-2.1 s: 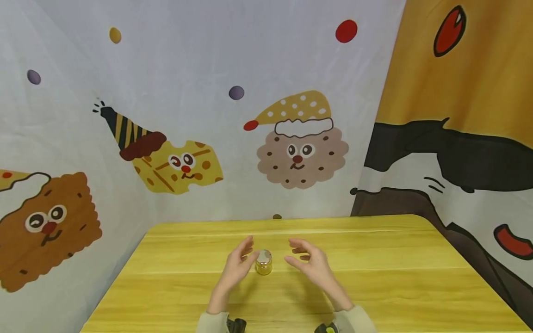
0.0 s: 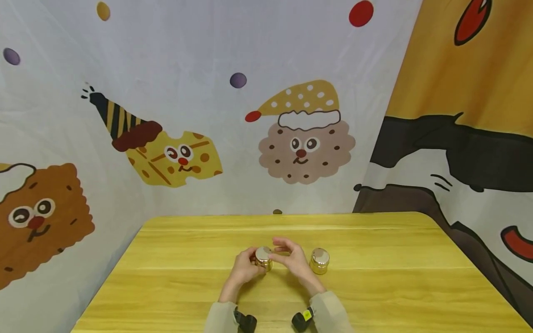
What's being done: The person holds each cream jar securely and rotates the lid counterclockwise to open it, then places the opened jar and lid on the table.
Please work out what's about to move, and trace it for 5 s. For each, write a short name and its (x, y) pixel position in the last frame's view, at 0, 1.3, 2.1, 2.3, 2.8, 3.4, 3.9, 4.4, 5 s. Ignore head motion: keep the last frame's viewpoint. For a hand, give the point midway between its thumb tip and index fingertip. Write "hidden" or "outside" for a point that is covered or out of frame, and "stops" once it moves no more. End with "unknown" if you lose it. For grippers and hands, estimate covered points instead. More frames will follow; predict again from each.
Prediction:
gold cream jar: (263, 264) (278, 247) (297, 250) stops
shiny gold jar lid: (263, 253) (278, 237) (298, 239) (300, 240) (302, 242) (300, 241) stops
left hand: (265, 263) (281, 248) (300, 251) stops
right hand: (272, 249) (286, 235) (299, 239) stops

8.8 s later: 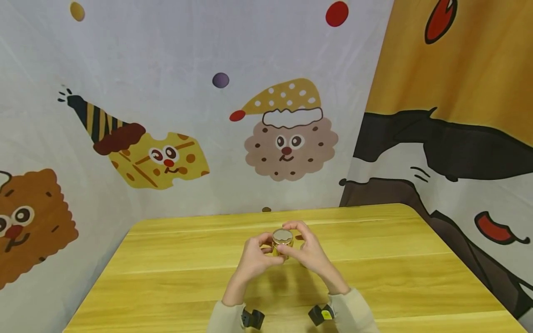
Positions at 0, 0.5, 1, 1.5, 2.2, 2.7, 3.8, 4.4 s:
gold cream jar: (281, 247) (281, 249) (274, 245) (263, 248) (244, 252) (237, 254) stops
shiny gold jar lid: (282, 237) (284, 235) (290, 233) (297, 236) (314, 240) (328, 243) (341, 252) (346, 252)
left hand: (286, 251) (286, 250) (278, 248) (267, 250) (247, 256) (239, 257) (236, 261) (236, 262)
right hand: (283, 239) (284, 235) (289, 235) (297, 236) (315, 241) (327, 245) (340, 254) (345, 255)

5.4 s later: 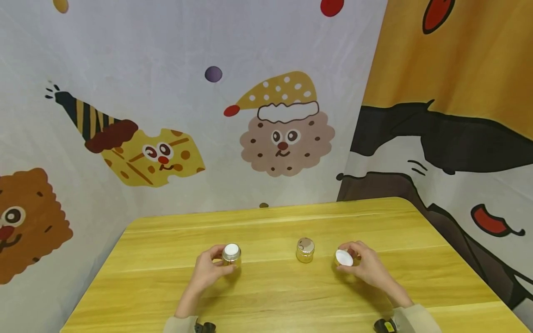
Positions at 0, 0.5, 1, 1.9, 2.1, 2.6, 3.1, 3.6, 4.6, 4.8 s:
gold cream jar: (232, 254) (232, 255) (231, 255) (230, 257) (230, 259) (231, 264) (230, 268) stops
left hand: (234, 259) (235, 259) (235, 259) (234, 262) (233, 263) (233, 270) (232, 273) (232, 275) (264, 250) (273, 248)
right hand: (340, 262) (341, 268) stops

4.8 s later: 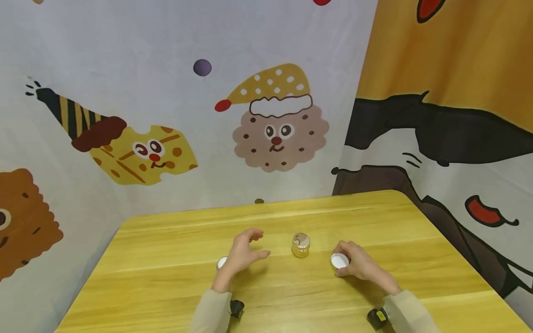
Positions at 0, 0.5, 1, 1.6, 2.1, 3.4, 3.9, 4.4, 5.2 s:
gold cream jar: (301, 250) (301, 250) (301, 250) (301, 250) (301, 249) (288, 240) (278, 236) (271, 233) (270, 235)
shiny gold jar lid: (301, 240) (301, 240) (301, 241) (301, 241) (301, 240) (289, 231) (278, 226) (271, 224) (270, 225)
left hand: (269, 244) (288, 245) (300, 249) (302, 250) (302, 251) (290, 243) (280, 239) (273, 237) (272, 238)
right hand: (336, 267) (337, 268) (337, 268) (337, 268) (337, 268) (336, 267) (336, 268) (335, 268) (322, 246)

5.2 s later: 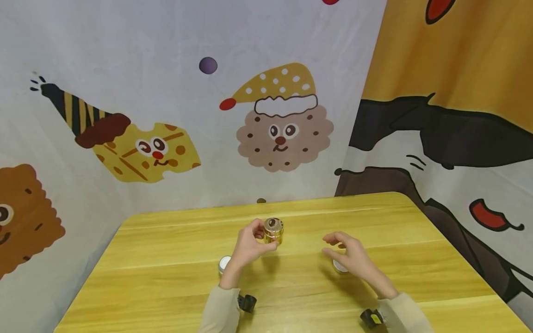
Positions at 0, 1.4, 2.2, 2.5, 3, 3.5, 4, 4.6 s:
right hand: (325, 247) (278, 231) stops

